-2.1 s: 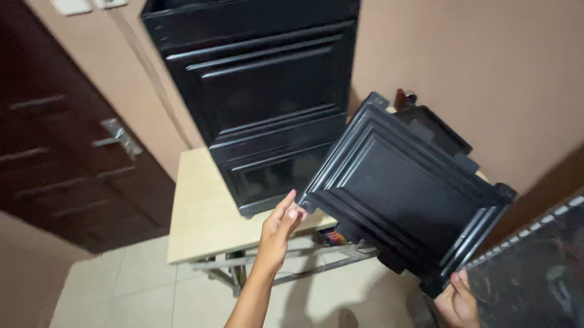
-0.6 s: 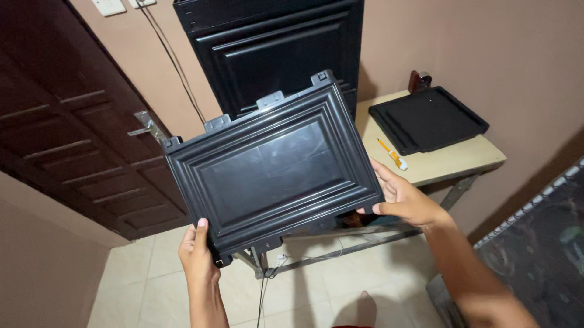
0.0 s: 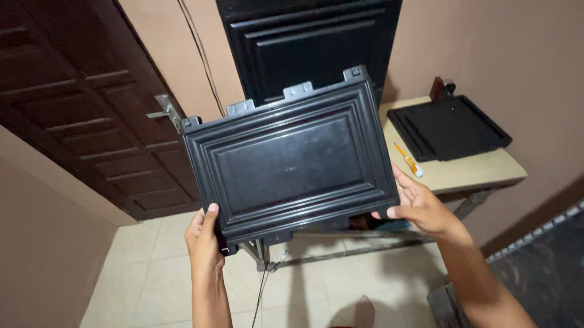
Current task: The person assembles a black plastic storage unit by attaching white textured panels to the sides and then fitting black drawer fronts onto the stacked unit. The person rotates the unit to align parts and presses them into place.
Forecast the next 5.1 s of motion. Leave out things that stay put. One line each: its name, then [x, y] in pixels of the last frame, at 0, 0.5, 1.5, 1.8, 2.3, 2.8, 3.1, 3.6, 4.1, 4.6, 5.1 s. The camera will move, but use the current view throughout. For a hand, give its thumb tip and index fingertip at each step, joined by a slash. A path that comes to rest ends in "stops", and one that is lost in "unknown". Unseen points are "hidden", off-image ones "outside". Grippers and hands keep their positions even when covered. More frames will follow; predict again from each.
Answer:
black plastic panel with tabs: [290, 162] [295, 153] outside outside outside outside outside outside outside outside outside
left hand: [213, 207]/[219, 204] [216, 195]/[219, 187] outside outside outside outside outside outside outside outside outside
right hand: [389, 212]/[382, 163] [393, 201]/[394, 151] outside outside outside outside outside outside outside outside outside

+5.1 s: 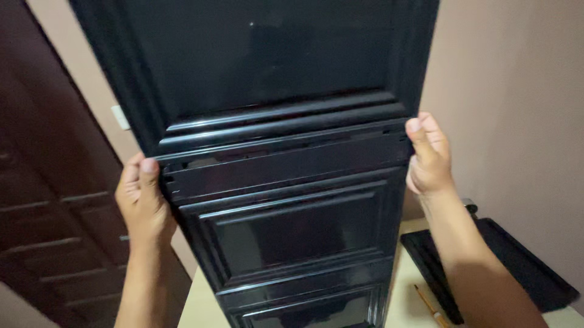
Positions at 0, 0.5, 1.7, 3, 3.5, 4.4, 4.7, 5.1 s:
black plastic panel with tabs: [269, 50] [269, 51] [270, 56] [300, 54] [262, 57] [251, 65] stops
left hand: [148, 161]/[157, 152] [147, 163]/[158, 158] [146, 164]/[157, 160] [163, 161]/[174, 150] [172, 159]/[187, 150] [171, 161]/[187, 149] [179, 166]/[189, 155] [184, 164]/[178, 150]
right hand: [414, 120]/[405, 116] [416, 123]/[406, 119] [411, 127]/[406, 125] [316, 154]/[313, 131] [169, 169]/[163, 165] [173, 169]/[168, 165] [176, 172]/[171, 168] [212, 189]/[195, 171]

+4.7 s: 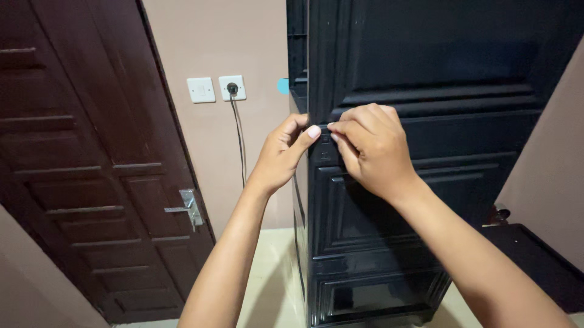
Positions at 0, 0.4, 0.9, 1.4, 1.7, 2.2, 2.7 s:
black plastic panel with tabs: [443, 38] [439, 41] [430, 45] [414, 41] [409, 45] [418, 48] [402, 47]
left hand: [319, 132]/[322, 124] [325, 130]/[318, 118] [337, 137]/[302, 115] [514, 159]/[517, 117] [517, 160]/[516, 122] [515, 158]/[517, 121] [413, 155]/[407, 131]
right hand: [333, 134]/[335, 129] [358, 154]/[353, 135] [534, 117]/[531, 105] [533, 118]/[521, 121] [529, 121]/[519, 122] [514, 130]/[509, 118] [518, 122]/[506, 123]

